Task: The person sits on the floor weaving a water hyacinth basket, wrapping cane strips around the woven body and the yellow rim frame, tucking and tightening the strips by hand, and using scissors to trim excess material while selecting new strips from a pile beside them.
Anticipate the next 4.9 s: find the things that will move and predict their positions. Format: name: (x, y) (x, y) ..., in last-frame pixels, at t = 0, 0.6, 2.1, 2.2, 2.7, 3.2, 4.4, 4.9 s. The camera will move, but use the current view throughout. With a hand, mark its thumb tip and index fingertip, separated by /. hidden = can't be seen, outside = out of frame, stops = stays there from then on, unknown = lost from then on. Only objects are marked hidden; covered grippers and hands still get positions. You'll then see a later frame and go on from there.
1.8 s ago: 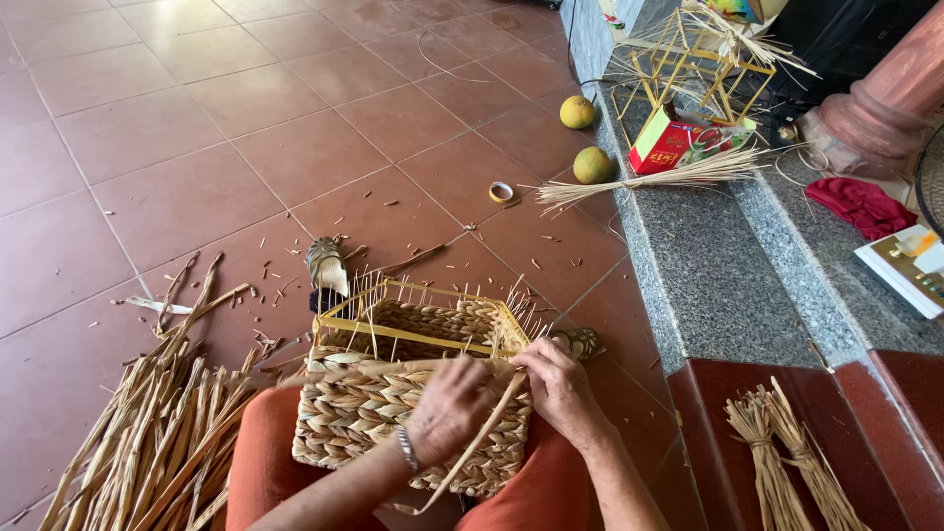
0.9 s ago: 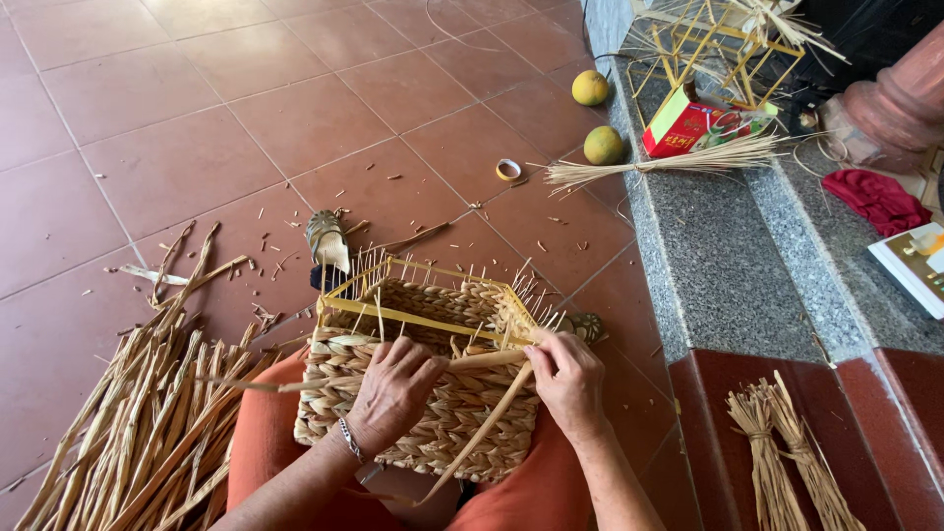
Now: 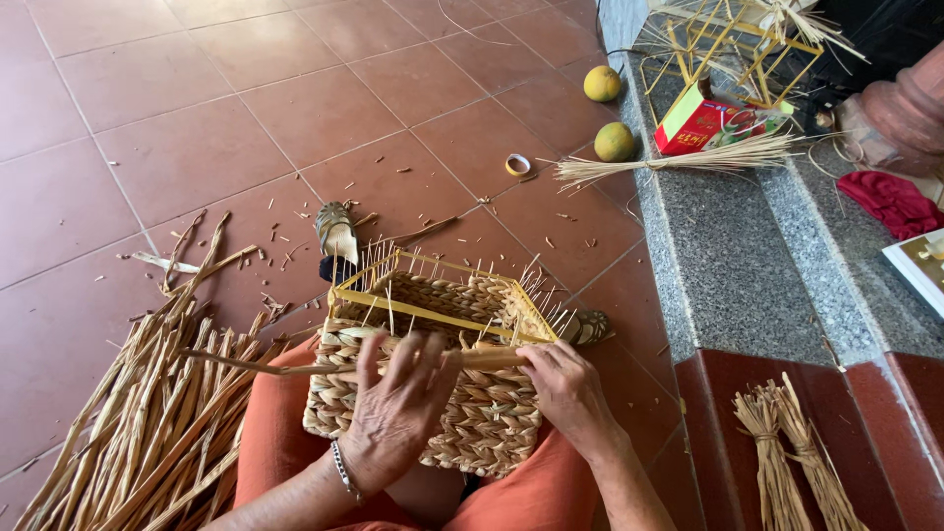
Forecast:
long water hyacinth strip: (406, 418) (341, 419) (462, 386) (446, 387) (480, 397) (485, 407) (469, 325) (448, 307)
water hyacinth strip with flared end: (317, 369) (430, 284) (432, 352) (430, 354) (466, 355) hidden (433, 357) (418, 345)
left hand: (427, 392)/(444, 357) (508, 343)/(512, 337) (412, 422)/(418, 399) (392, 414)/(394, 402) (421, 362)/(444, 341) (478, 386)/(493, 357) (429, 285)/(421, 276) (380, 256)/(369, 247)
right hand: (528, 363)/(521, 350) (535, 347)/(534, 332) (513, 345)/(500, 331) (510, 358)/(497, 337) (496, 376)/(502, 354) (493, 385)/(503, 370) (493, 360)/(505, 346) (505, 350)/(520, 328)

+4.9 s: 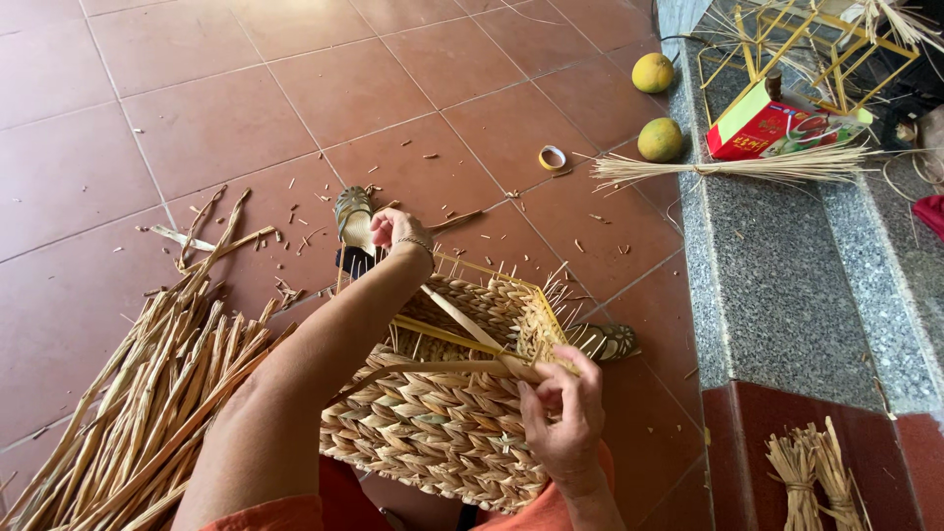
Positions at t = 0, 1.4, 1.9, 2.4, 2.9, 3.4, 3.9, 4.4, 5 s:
long water hyacinth strip: (465, 322) (386, 309) (486, 399) (516, 378) (516, 379) (511, 383) (512, 392) (512, 391) (516, 399)
water hyacinth strip with flared end: (428, 367) (483, 372) (483, 372) hidden hidden hidden (551, 329) hidden hidden
left hand: (398, 254)/(386, 244) (461, 361)/(448, 341) (468, 472)/(449, 463) (477, 400)/(475, 378) (453, 359)/(472, 334) (487, 353)/(481, 346) (527, 340)/(537, 331) (534, 371)/(533, 366) (550, 393)/(532, 380)
right hand: (524, 385)/(543, 364) (573, 403)/(583, 384) (537, 427)/(523, 423) (540, 403)/(550, 406) (537, 396)/(559, 421) (527, 407)/(545, 433) (530, 414)/(542, 404) (525, 408)/(539, 386) (529, 409)/(538, 395)

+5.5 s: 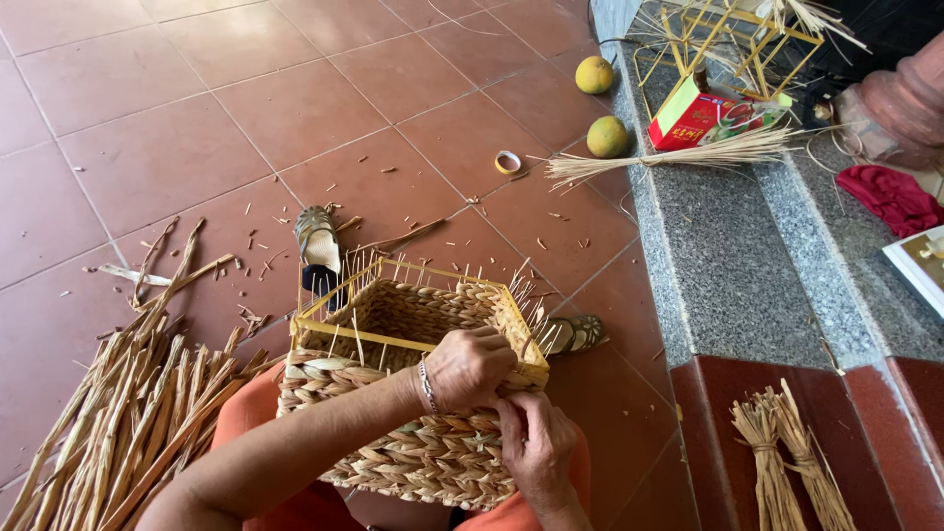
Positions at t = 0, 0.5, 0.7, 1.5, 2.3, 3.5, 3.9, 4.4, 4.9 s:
woven water hyacinth basket with yellow rim frame: (413, 386) (413, 385) (414, 383) (420, 383) (450, 372) (415, 384) stops
black-handled scissors: hidden hidden hidden hidden outside (614, 483) (577, 457) (671, 490) (632, 505)
long water hyacinth strip: (490, 395) (494, 397) (489, 388) (526, 434) (552, 519) (543, 489) (547, 499) (616, 420) (619, 424)
water hyacinth strip with flared end: hidden hidden (494, 356) (525, 385) (584, 409) (610, 369) (614, 355) (527, 370) (527, 370)
left hand: (504, 379)/(502, 369) (498, 351)/(514, 320) (476, 350)/(478, 341) (473, 351)/(469, 350) (476, 403)/(504, 394) (515, 368)/(517, 361) (513, 384)/(521, 375) (534, 424)/(536, 413) (539, 424)/(540, 414)
right hand: (503, 402)/(514, 401) (519, 374)/(524, 360) (512, 373)/(514, 368) (543, 401)/(540, 384) outside (588, 518)/(623, 473) (559, 463)/(582, 419) (668, 507)/(659, 457) (625, 530)/(618, 472)

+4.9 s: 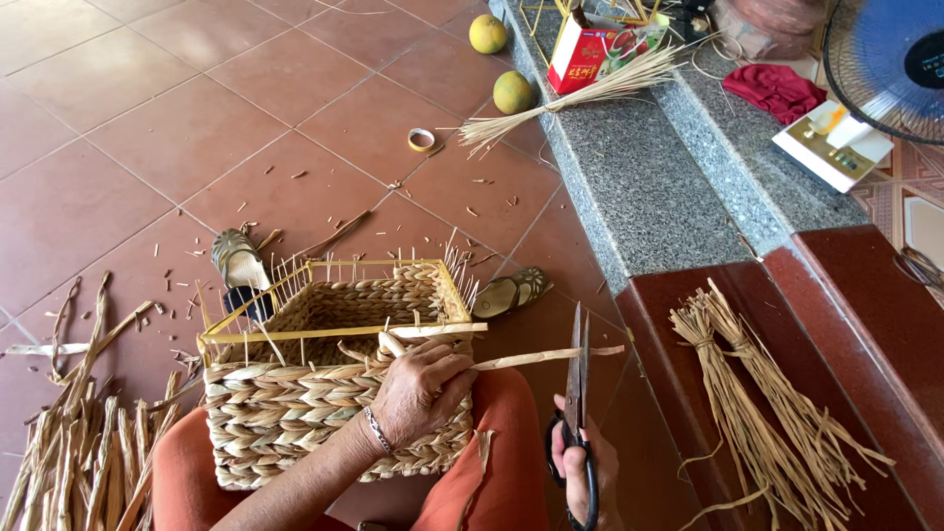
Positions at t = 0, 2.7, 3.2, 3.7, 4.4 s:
woven water hyacinth basket with yellow rim frame: (336, 376) (315, 385) (339, 375) (334, 372) (337, 368)
long water hyacinth strip: (543, 355) (454, 393) (468, 394) (466, 394) (412, 413)
water hyacinth strip with flared end: (440, 329) (440, 329) (440, 329) (409, 327) hidden
left hand: (470, 377)/(469, 367) (318, 483)/(321, 453) (384, 367)/(390, 345) (390, 358)/(392, 332) (396, 374)/(394, 358)
right hand: (575, 449)/(566, 401) (462, 303)/(441, 287) (735, 220)/(735, 206) (447, 325)/(443, 309) (430, 344)/(417, 331)

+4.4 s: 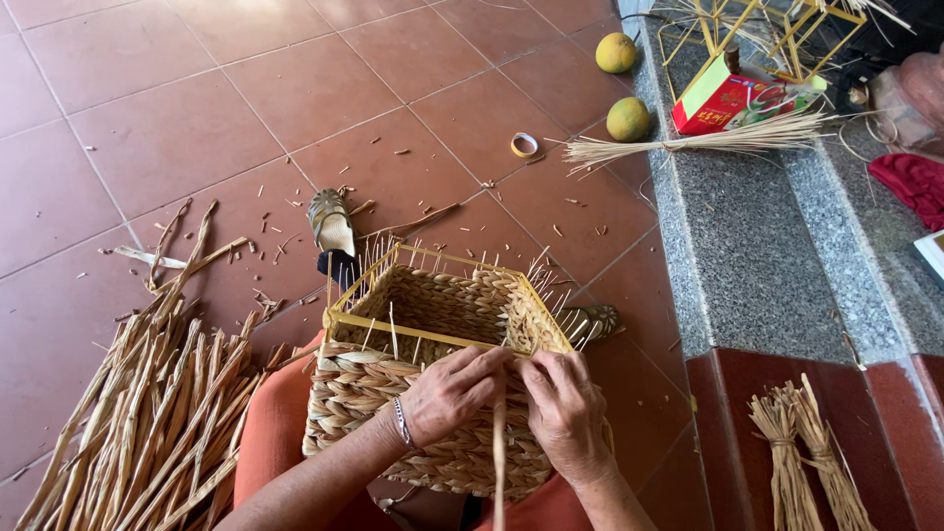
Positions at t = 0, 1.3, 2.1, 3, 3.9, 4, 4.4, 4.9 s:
long water hyacinth strip: (499, 442) (570, 435) (542, 409) (588, 439) (569, 425) (567, 423) (563, 403) (590, 423)
thick water hyacinth strip: hidden (677, 412) (668, 431) (633, 483) (610, 481) (622, 501) (561, 380) (575, 384)
left hand: (489, 397)/(492, 380) (522, 383)/(527, 366) (521, 374)/(531, 351) (553, 382)/(546, 371) (529, 387)/(538, 373) (527, 374)/(533, 366) (534, 351)/(535, 343) (546, 365)/(548, 361)
right hand: (527, 375)/(521, 359) (567, 371)/(584, 368) (553, 422)/(581, 401) (584, 368)/(587, 359) (559, 381)/(575, 387) (560, 390)/(571, 393) (576, 404)/(594, 393) (628, 464)/(637, 445)

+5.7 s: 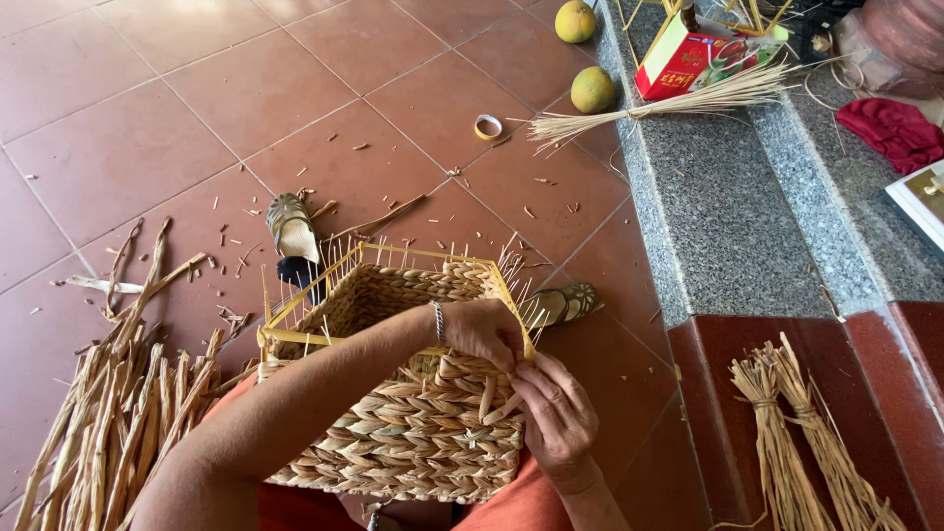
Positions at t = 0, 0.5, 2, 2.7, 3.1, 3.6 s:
thick water hyacinth strip: hidden hidden (509, 386) (511, 387) (533, 360) (559, 360)
left hand: (511, 370)/(516, 362) (505, 349)/(524, 351) (510, 354)/(511, 353) (518, 355)/(521, 340) (523, 343)/(523, 342) (504, 378)/(507, 354)
right hand: (518, 384)/(517, 376) (527, 380)/(517, 368) (537, 375)/(531, 359) (529, 369)/(527, 364) (561, 368)/(558, 367) (614, 344)/(618, 344)

